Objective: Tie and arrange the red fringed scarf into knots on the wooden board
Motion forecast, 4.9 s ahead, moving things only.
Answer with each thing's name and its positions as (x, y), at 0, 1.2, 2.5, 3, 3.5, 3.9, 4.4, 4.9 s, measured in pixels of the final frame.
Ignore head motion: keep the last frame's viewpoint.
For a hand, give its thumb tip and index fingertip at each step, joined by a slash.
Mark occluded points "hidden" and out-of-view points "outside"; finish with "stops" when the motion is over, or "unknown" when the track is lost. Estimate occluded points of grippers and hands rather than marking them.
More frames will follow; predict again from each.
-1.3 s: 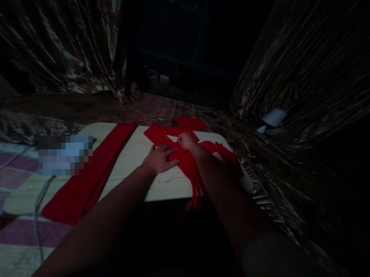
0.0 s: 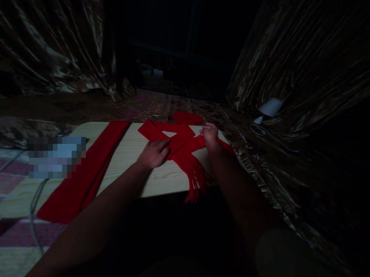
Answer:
red fringed scarf: (181, 150) (179, 149) (179, 152) (179, 153) (178, 152) stops
left hand: (169, 148)/(170, 140) (168, 146)/(169, 142) (171, 152)/(169, 143) (171, 152)/(169, 143) (165, 146)/(167, 141) (161, 148)/(165, 142) stops
right hand: (201, 128)/(201, 126) (189, 150)/(186, 147) (183, 144)/(181, 145) (201, 134)/(200, 134) (202, 136)/(200, 130) (182, 145)/(178, 144) (189, 151)/(186, 149) (192, 158)/(187, 155)

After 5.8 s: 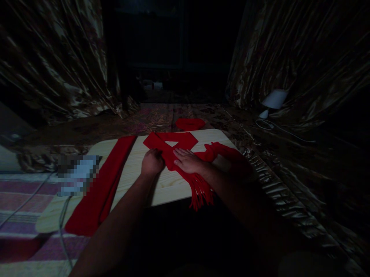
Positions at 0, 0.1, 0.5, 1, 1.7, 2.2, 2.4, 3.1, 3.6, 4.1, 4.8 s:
red fringed scarf: (173, 159) (173, 159) (178, 157) (178, 158) (180, 156) (177, 156) (177, 156) (180, 156) (181, 155) (181, 156) (182, 158)
left hand: (160, 156)/(163, 151) (161, 156)/(163, 152) (157, 153)/(151, 151) (165, 152)/(166, 144) (165, 153)/(165, 145) (164, 158)/(169, 154) (164, 160)/(170, 154) (167, 157)/(171, 154) (169, 157)/(171, 155) (170, 161)/(171, 157) (173, 161)/(174, 159)
right hand: (174, 161)/(173, 151) (175, 160)/(173, 151) (192, 138)/(192, 138) unknown

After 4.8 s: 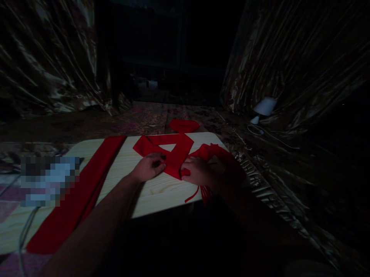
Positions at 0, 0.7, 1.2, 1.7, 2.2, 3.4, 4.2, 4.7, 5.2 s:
left hand: (166, 165)/(166, 163) (166, 164)/(164, 166) (171, 161)/(167, 161) (170, 162)/(169, 151) (169, 162)/(168, 152) (158, 157)/(151, 147) (166, 165)/(168, 154) (167, 167)/(168, 159) (167, 168)/(167, 158)
right hand: (183, 175)/(183, 172) (183, 182)/(182, 181) (188, 149)/(188, 148) (189, 141)/(190, 139) (190, 139)/(191, 136) (177, 154)/(178, 146) (189, 149)/(185, 146) (195, 166)/(192, 164) unknown

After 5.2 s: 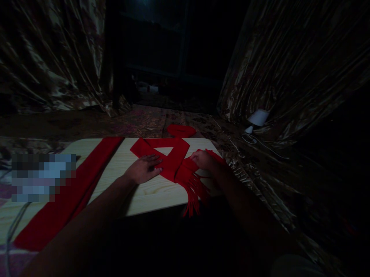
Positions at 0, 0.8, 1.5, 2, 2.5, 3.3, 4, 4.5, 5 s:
red fringed scarf: (175, 165) (183, 167) (179, 167) (178, 165) (178, 166) stops
left hand: (162, 170)/(162, 161) (178, 176)/(180, 164) (181, 184)/(175, 161) (182, 190)/(174, 159) (182, 188)/(176, 161) (177, 170)/(180, 166) (181, 181)/(182, 168) (181, 182)/(182, 170) (179, 176)/(178, 164)

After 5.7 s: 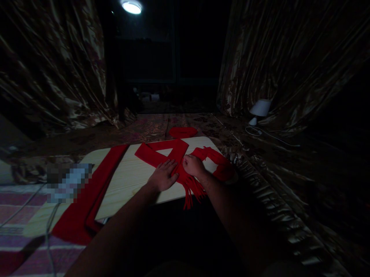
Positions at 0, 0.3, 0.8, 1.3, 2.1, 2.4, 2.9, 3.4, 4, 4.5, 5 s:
red fringed scarf: (180, 165) (178, 165) (178, 163) (177, 163) (178, 164) (178, 164) (178, 164) (181, 164) (181, 165) (175, 166) (170, 165)
left hand: (177, 175)/(177, 163) (178, 175)/(177, 163) (174, 171)/(176, 162) (174, 171)/(176, 165) (175, 172)/(176, 165) (175, 172)/(176, 165) (175, 172)/(175, 165) (175, 172)/(175, 165) (175, 172)/(175, 165) (149, 159)/(156, 160) (158, 162)/(158, 160)
right hand: (185, 161)/(184, 162) (183, 160)/(185, 163) (183, 160)/(185, 162) (183, 160)/(184, 161) (183, 162)/(184, 163) (184, 162)/(185, 163) (184, 162)/(184, 163) (207, 157)/(209, 150) (210, 148)/(208, 148) (162, 155)/(162, 156) (179, 151)/(180, 153)

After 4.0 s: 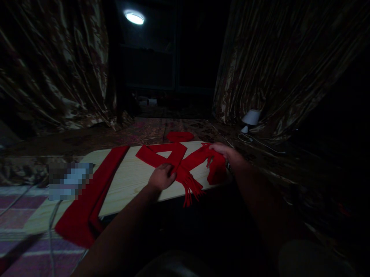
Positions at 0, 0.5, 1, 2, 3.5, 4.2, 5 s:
red fringed scarf: (180, 166) (176, 166) (171, 166) (168, 168) (163, 169) (161, 170) (160, 171)
left hand: (175, 173)/(175, 167) (152, 160)/(158, 161) (160, 163)/(160, 162) (163, 172)/(161, 168) (135, 169)/(132, 165) (137, 191)/(141, 175) (94, 153)/(86, 152)
right hand: (208, 151)/(206, 152) (165, 155)/(165, 157) (180, 153)/(180, 156) (175, 167)/(175, 169) (176, 166)/(176, 169) (171, 170)/(170, 164) (171, 170)/(169, 166)

